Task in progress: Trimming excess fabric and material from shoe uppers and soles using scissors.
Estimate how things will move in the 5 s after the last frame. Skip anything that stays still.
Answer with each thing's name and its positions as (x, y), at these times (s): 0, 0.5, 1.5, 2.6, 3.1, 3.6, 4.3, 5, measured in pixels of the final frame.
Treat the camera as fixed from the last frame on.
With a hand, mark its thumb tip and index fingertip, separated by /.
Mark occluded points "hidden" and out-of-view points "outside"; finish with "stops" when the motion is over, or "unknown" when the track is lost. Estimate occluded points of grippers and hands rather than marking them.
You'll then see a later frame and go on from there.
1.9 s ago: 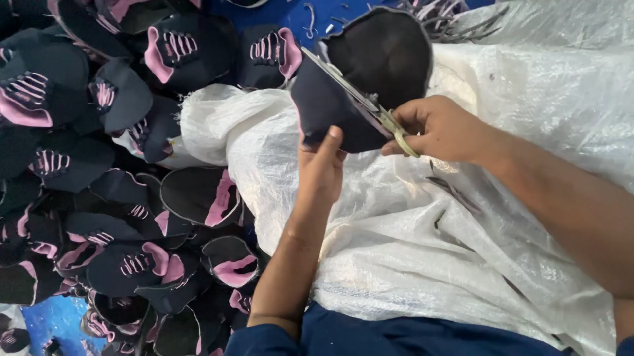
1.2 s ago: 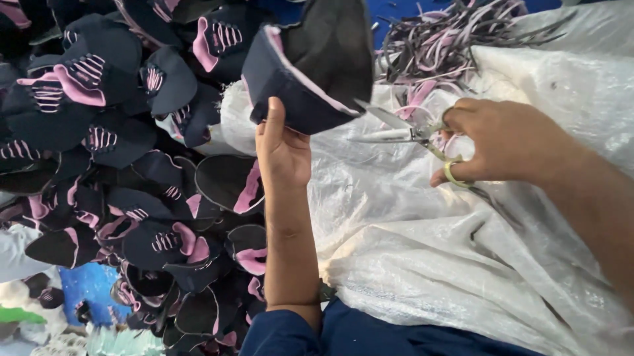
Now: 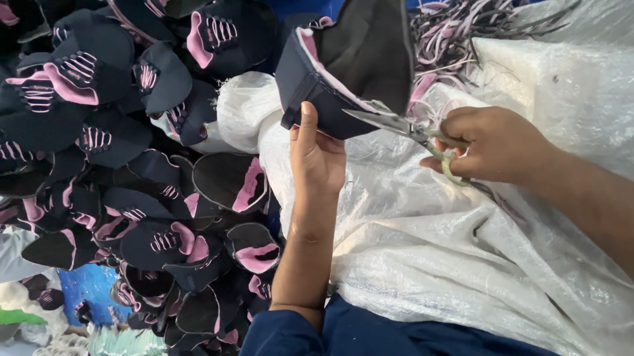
navy shoe upper with pink lining: (344, 67) (360, 68) (365, 69) (390, 71) (326, 60) (368, 72) (373, 72) (388, 117)
metal scissors with yellowish handles: (416, 130) (418, 128) (416, 125) (421, 123) (416, 126) (421, 126) (419, 120) (479, 81)
left hand: (305, 107)/(313, 95) (330, 112)/(331, 98) (313, 110)/(315, 83) (354, 126)/(342, 100) (309, 111)/(322, 100) (352, 121)/(357, 101) (357, 120)/(361, 99) (310, 132)/(337, 105)
right hand: (429, 169)/(452, 152) (427, 171)/(449, 150) (429, 164)/(451, 138) (419, 164)/(454, 157) (428, 166)/(455, 141) (420, 171)/(450, 149) (419, 169)/(443, 152) (440, 122)/(458, 80)

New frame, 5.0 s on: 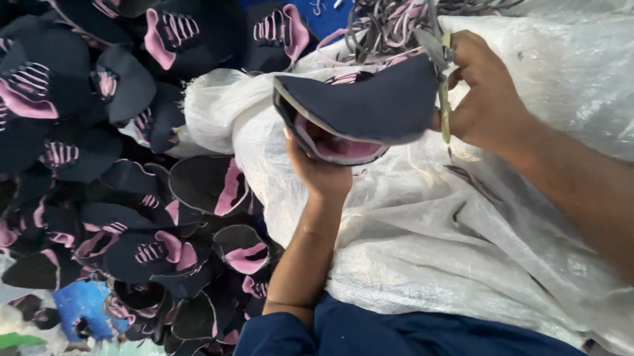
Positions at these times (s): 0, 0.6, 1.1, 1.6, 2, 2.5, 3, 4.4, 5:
navy shoe upper with pink lining: (359, 109) (386, 109) (381, 99) (421, 93) (409, 95) (348, 98) (396, 106) (377, 103) (339, 100)
metal scissors with yellowish handles: (442, 64) (450, 31) (461, 42) (490, 29) (473, 55) (440, 83) (454, 77) (425, 93) (421, 105)
left hand: (284, 132)/(308, 102) (307, 139)/(345, 112) (324, 120)/(360, 118) (367, 135)/(395, 141) (377, 161)/(389, 136) (343, 105)/(342, 94) (385, 129)/(389, 126) (402, 108)/(414, 109) (366, 99)/(375, 108)
right hand: (410, 109)/(422, 65) (427, 82)/(429, 73) (428, 78)/(442, 68) (458, 67)/(463, 62) (453, 108)/(463, 83) (431, 128)/(447, 112) (438, 118)/(444, 101) (427, 130)/(430, 119) (417, 146)/(452, 126)

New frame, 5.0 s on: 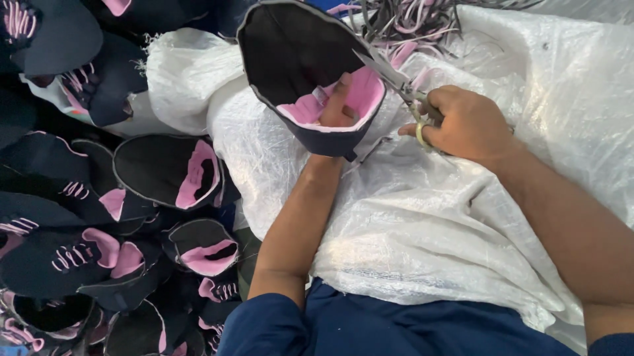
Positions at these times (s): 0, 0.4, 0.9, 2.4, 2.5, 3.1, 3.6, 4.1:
navy shoe upper with pink lining: (314, 79) (313, 76) (333, 75) (355, 78) (355, 76) (347, 78) (365, 83) (360, 83)
metal scissors with yellowish handles: (408, 93) (409, 91) (415, 76) (425, 75) (425, 75) (432, 60) (445, 55) (439, 55)
left hand: (345, 81)/(350, 94) (337, 75)/(355, 74) (349, 84)/(364, 79) (390, 118)/(399, 96) (392, 119)/(402, 96) (385, 122)/(393, 101) (343, 149)/(348, 133) (340, 150)/(346, 133)
right hand: (402, 135)/(435, 117) (402, 130)/(436, 110) (412, 117)/(443, 97) (427, 111)/(445, 108) (422, 111)/(435, 113) (431, 95)/(468, 78) (443, 87)/(481, 67) (446, 89)/(463, 89)

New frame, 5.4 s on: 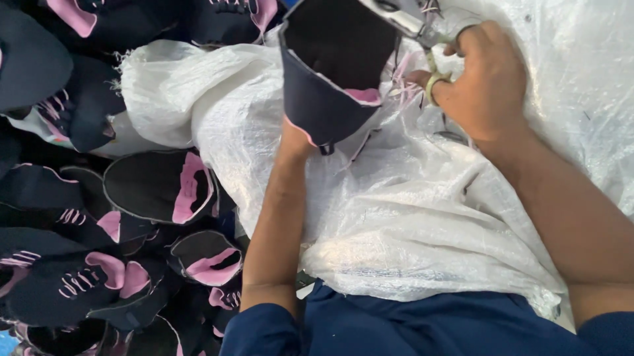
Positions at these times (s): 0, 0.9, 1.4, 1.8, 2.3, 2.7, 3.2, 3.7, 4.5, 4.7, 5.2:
navy shoe upper with pink lining: (335, 67) (335, 63) (342, 65) (317, 64) (324, 66) (326, 64) (312, 67) (309, 65) (310, 78) (312, 77) (313, 84)
metal scissors with yellowish handles: (424, 36) (424, 52) (427, 52) (434, 39) (429, 35) (440, 46) (427, 42) (424, 41) (410, 56) (412, 56) (430, 53)
left hand: (349, 105)/(330, 76) (314, 102)/(314, 62) (314, 97)/(308, 66) (309, 93)/(301, 70) (305, 89)/(293, 73) (298, 86)/(298, 72) (287, 79)/(285, 63) (293, 82)/(291, 65) (295, 81)/(292, 61) (290, 84)/(289, 63) (302, 106)/(289, 75)
right hand: (417, 82)/(457, 63) (411, 96)/(424, 94) (421, 91)/(427, 101) (414, 91)/(462, 62) (422, 78)/(463, 60) (419, 83)/(460, 73) (424, 83)/(458, 62) (420, 79)/(455, 68) (412, 95)/(444, 80) (411, 98)/(446, 76) (420, 103)/(467, 84)

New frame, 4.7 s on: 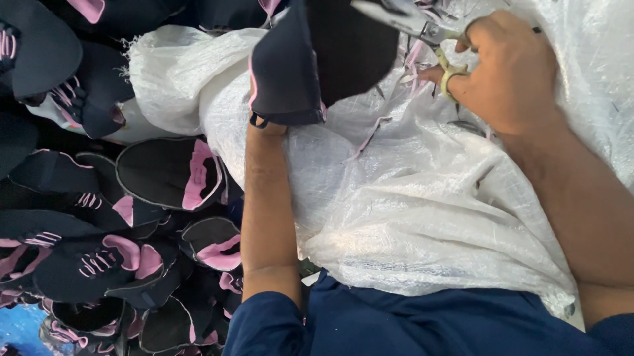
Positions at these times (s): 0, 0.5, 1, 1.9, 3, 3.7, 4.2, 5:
navy shoe upper with pink lining: (320, 55) (321, 63) (336, 65) (340, 114) (313, 107) (321, 107) (328, 105) (316, 103)
metal scissors with yellowish handles: (431, 33) (451, 28) (426, 52) (412, 73) (418, 78) (419, 74) (411, 69) (410, 67)
left hand: (296, 63)/(295, 40) (309, 87)/(295, 53) (305, 72)/(297, 41) (319, 123)/(338, 43) (251, 72)/(255, 49) (276, 66)/(280, 48) (291, 63)/(295, 47) (269, 62)/(276, 44)
right hand: (427, 79)/(467, 55) (437, 85)/(491, 65) (450, 79)/(483, 72) (407, 113)/(431, 102) (437, 108)/(455, 84) (435, 104)/(454, 84) (425, 98)/(447, 71) (426, 91)/(447, 78)

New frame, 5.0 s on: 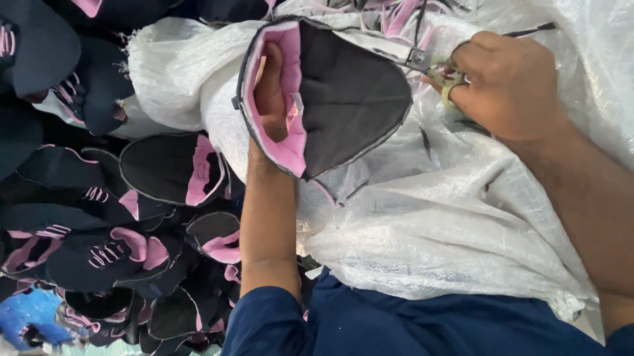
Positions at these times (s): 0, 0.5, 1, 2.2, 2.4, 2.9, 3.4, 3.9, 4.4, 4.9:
navy shoe upper with pink lining: (319, 97) (336, 101) (337, 102) (309, 88) (325, 87) (353, 91) (356, 94) (363, 91) (397, 202) (373, 192)
metal scissors with yellowish handles: (418, 60) (416, 58) (414, 59) (413, 65) (418, 61) (413, 62) (412, 74) (407, 65) (426, 107) (417, 92)
left hand: (270, 55)/(277, 35) (299, 56)/(307, 34) (300, 51)/(305, 32) (283, 40)/(301, 27) (294, 39)/(310, 30) (320, 55)/(334, 45) (334, 70)/(348, 53) (351, 63)/(367, 62) (395, 152)/(394, 116) (387, 103)/(380, 94)
right hand: (435, 86)/(457, 72) (445, 83)/(461, 70) (424, 86)/(458, 72) (424, 94)/(459, 79) (425, 94)/(459, 75) (442, 89)/(470, 79) (429, 99)/(452, 79) (437, 114)/(443, 88) (435, 129)/(438, 90) (438, 133)/(467, 102)

